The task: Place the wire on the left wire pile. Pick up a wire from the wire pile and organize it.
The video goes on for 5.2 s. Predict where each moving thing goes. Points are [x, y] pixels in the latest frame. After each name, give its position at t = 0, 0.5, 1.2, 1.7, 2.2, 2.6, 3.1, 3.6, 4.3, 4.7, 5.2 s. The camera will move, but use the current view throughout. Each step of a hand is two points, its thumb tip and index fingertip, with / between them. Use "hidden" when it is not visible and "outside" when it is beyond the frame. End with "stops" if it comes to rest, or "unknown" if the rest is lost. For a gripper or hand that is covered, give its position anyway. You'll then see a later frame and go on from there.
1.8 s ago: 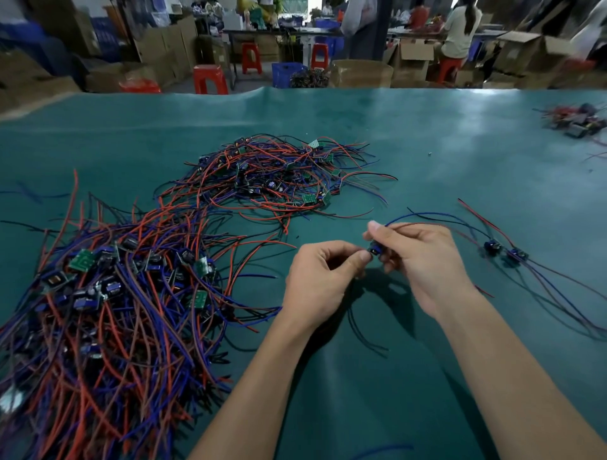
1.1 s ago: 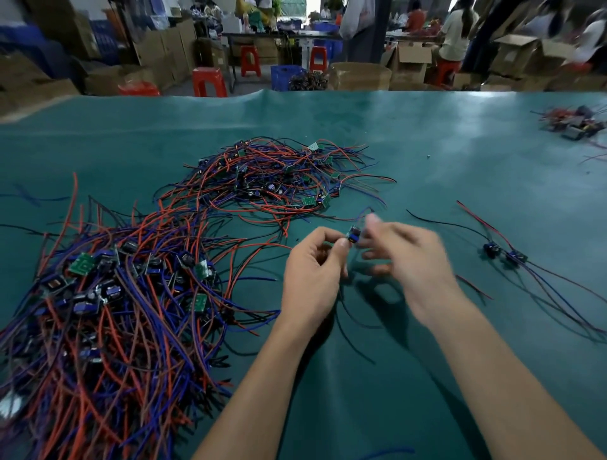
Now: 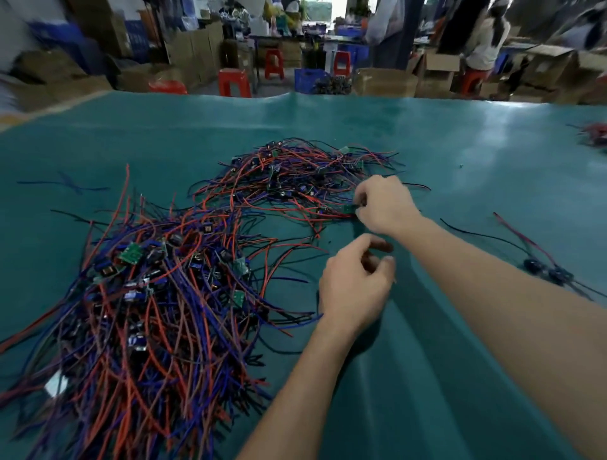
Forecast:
small circuit board with wires: [353, 208] [455, 186] [394, 256] [406, 259] [378, 241] [447, 216] [317, 224] [194, 231] stops
small circuit board with wires: hidden [361, 200] [361, 200] [361, 200] [361, 200] [361, 200] [361, 200] [374, 201] [393, 243] [386, 244] [389, 250]
left hand: [391, 259]/[392, 251] [372, 239]/[378, 239] [388, 256]/[399, 259] [386, 261]/[398, 267] [364, 247]/[375, 251] [400, 258]/[403, 266] [376, 256]/[388, 255] [363, 255]/[365, 245] [397, 253]/[393, 246] [383, 253]/[378, 240] [379, 247]/[388, 242]
right hand: [373, 216]/[363, 211] [453, 200]/[463, 178] [390, 248]/[393, 245] [415, 243]/[416, 254] [503, 227]/[497, 235] [427, 218]/[430, 225] [261, 194]/[256, 184] [370, 214]/[372, 203] [395, 259]/[408, 242] [392, 245]/[396, 238] [396, 253]/[394, 239]

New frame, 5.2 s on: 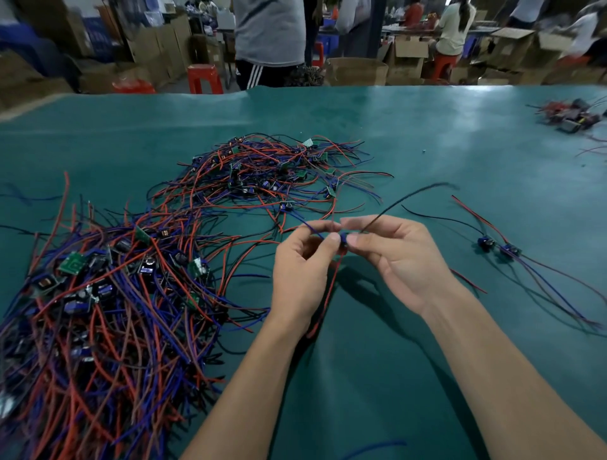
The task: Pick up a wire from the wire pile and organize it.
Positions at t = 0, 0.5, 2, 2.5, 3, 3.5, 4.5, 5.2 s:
small circuit board with wires: [342, 239] [340, 232] [356, 228] hidden hidden hidden hidden hidden
small circuit board with wires: [286, 206] [286, 206] [286, 206] [286, 206] [284, 206] [355, 176] [361, 245] [354, 236]
left hand: [335, 237]/[342, 231] [326, 230]/[321, 239] [332, 236]/[337, 244] [321, 233]/[334, 244] [321, 234]/[328, 243] [309, 220]/[330, 235] [357, 260]/[360, 258] [360, 245]/[362, 253]
right hand: [348, 241]/[346, 228] [334, 259]/[336, 225] [350, 222]/[348, 230] unknown

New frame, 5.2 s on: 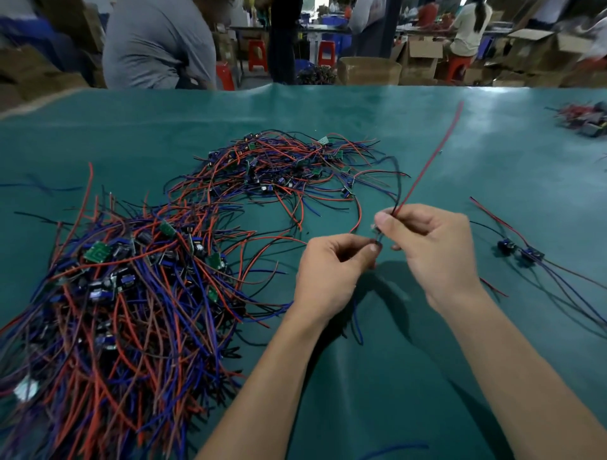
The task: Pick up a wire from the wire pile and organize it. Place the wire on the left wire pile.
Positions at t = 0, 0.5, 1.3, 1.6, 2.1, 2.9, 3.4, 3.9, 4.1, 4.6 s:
small circuit board with wires: [378, 233] [296, 240] [192, 248] stops
small circuit board with wires: [346, 193] [346, 193] [398, 211] [376, 235] [388, 245] [370, 237] [204, 114] hidden hidden hidden
small circuit board with wires: hidden hidden hidden hidden hidden hidden hidden [322, 210] [353, 201] [358, 236]
left hand: [380, 244]/[382, 252] [378, 246]/[379, 250] [357, 230]/[363, 237] [373, 246]/[372, 238] [381, 250]/[384, 256] [370, 238]/[372, 252] [360, 237]/[371, 247] [354, 243]/[363, 244] [351, 245]/[361, 242] [350, 242]/[350, 230]

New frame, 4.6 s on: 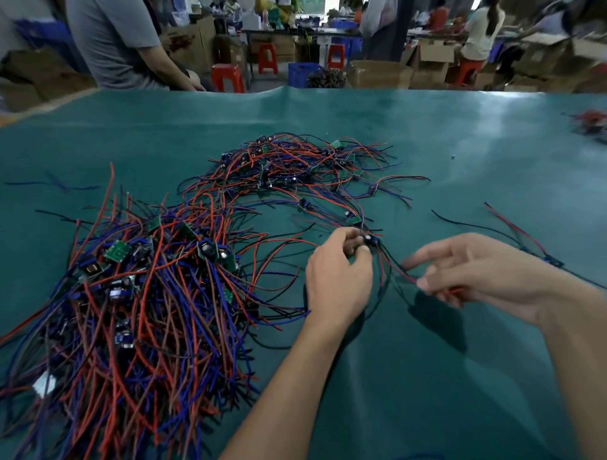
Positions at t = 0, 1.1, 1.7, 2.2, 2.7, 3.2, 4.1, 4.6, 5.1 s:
small circuit board with wires: [372, 241] [391, 251] [402, 257] [410, 265] [390, 242] [232, 112] hidden hidden hidden
small circuit board with wires: hidden [352, 216] [352, 216] [352, 216] [352, 216] [352, 216] [404, 212] [401, 232] [398, 232]
left hand: [363, 246]/[363, 234] [401, 256]/[399, 254] [394, 260]/[399, 260] [400, 266]/[401, 271] [394, 245]/[390, 257] [387, 245]/[388, 260] [363, 248]/[370, 247] [365, 251]/[373, 250] [387, 227]/[393, 252]
right hand: [421, 295]/[404, 278] [387, 233]/[398, 241] [403, 248]/[396, 245] [479, 210]/[487, 212] [388, 237]/[392, 243] [230, 88]/[253, 126] [406, 219]/[397, 212] [389, 234]/[398, 227] [395, 249]/[406, 229]

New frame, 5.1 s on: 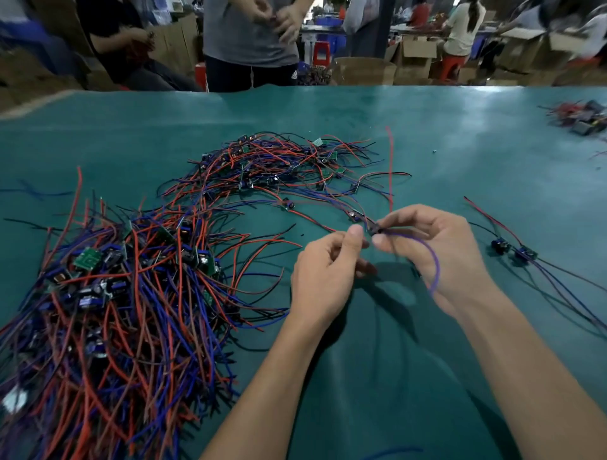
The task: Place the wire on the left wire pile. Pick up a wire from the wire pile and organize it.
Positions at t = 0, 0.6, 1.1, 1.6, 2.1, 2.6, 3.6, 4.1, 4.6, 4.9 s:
small circuit board with wires: [374, 229] [365, 238] [363, 235] [346, 225] [364, 232] [365, 230] [368, 232] [367, 228] [438, 170] [186, 120]
left hand: [363, 224]/[372, 248] [355, 242]/[368, 249] [342, 229]/[360, 243] [344, 230]/[350, 230] [366, 244]/[363, 237] [363, 243]/[361, 241] [361, 242]/[374, 253] [358, 242]/[371, 248] [385, 250]/[387, 264] [370, 245]/[373, 253]
right hand: [372, 245]/[383, 225] [379, 246]/[375, 232] [376, 253]/[370, 225] [385, 270]/[374, 223] [358, 236]/[354, 248] [361, 242]/[362, 242] [379, 227]/[369, 224] [474, 205]/[469, 213] [419, 170]/[417, 182] [198, 115]/[228, 154]

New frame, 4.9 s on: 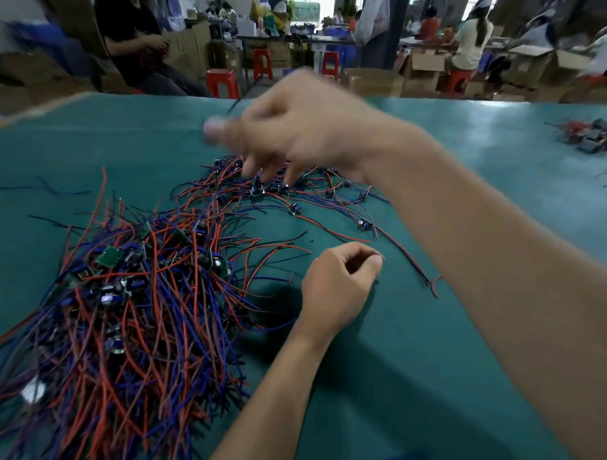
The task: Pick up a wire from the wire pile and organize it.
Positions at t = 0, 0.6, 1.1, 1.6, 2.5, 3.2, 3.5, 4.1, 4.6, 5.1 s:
small circuit board with wires: [295, 209] [328, 204] [371, 250] [388, 256] [315, 79] hidden hidden hidden hidden hidden
small circuit board with wires: [364, 224] [364, 224] [364, 224] [364, 224] [364, 224] [396, 196] [390, 239] [394, 256] [380, 239] [276, 86]
left hand: [381, 255]/[382, 262] [333, 247]/[334, 240] [367, 240]/[377, 250] [384, 258]/[394, 264] [378, 245]/[385, 259] [344, 251]/[350, 243] [361, 235]/[367, 254] [386, 255]/[391, 269] [373, 246]/[381, 261] [379, 253]/[383, 257]
right hand: [225, 126]/[250, 163] [332, 207]/[334, 210] [385, 240]/[380, 240] [397, 230]/[394, 237] [301, 62]/[309, 102] [387, 180]/[392, 194] [389, 232]/[381, 228] [452, 213]/[458, 220] [363, 240]/[363, 247] [267, 94]/[295, 129]

